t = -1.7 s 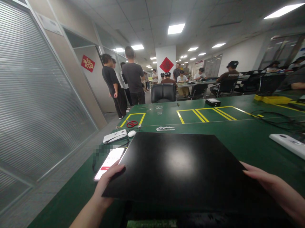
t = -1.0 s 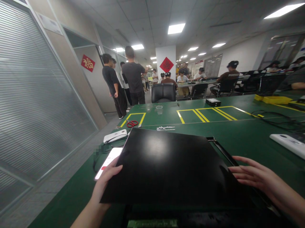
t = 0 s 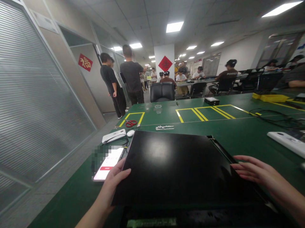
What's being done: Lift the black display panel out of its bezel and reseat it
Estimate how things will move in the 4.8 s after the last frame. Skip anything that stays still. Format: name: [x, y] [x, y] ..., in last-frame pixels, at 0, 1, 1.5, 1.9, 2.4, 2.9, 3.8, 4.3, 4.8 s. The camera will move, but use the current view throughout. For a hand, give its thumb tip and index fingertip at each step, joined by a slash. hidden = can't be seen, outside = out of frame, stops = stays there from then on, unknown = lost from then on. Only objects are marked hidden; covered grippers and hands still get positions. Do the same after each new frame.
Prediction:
black display panel: [176, 168] [181, 171] stops
left hand: [132, 167]/[134, 155] [140, 170]/[140, 157] [142, 171]/[142, 159] [142, 171]/[142, 158] [141, 171]/[139, 154] [142, 172]/[139, 154] stops
right hand: [238, 160]/[235, 158] [240, 162]/[239, 160] [237, 164]/[236, 164] [236, 165]/[235, 165] stops

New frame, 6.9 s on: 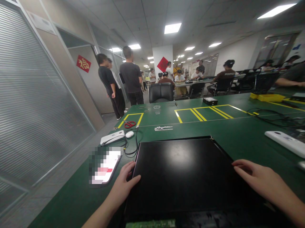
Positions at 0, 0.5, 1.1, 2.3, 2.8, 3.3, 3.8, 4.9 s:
left hand: [139, 174]/[138, 163] [139, 177]/[139, 166] [140, 179]/[140, 166] [137, 219]/[156, 202] [136, 182]/[140, 174] [132, 178]/[131, 185] stops
right hand: [234, 166]/[232, 168] [234, 166]/[232, 168] [234, 166]/[233, 167] [236, 163]/[233, 165] [238, 163]/[236, 165] [240, 168]/[237, 167] [240, 168]/[235, 166] [241, 171]/[232, 167]

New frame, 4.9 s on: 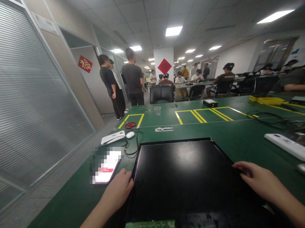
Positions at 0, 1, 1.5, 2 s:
left hand: [131, 177]/[132, 184] [135, 168]/[125, 175] [134, 167]/[126, 174] [140, 170]/[132, 160]

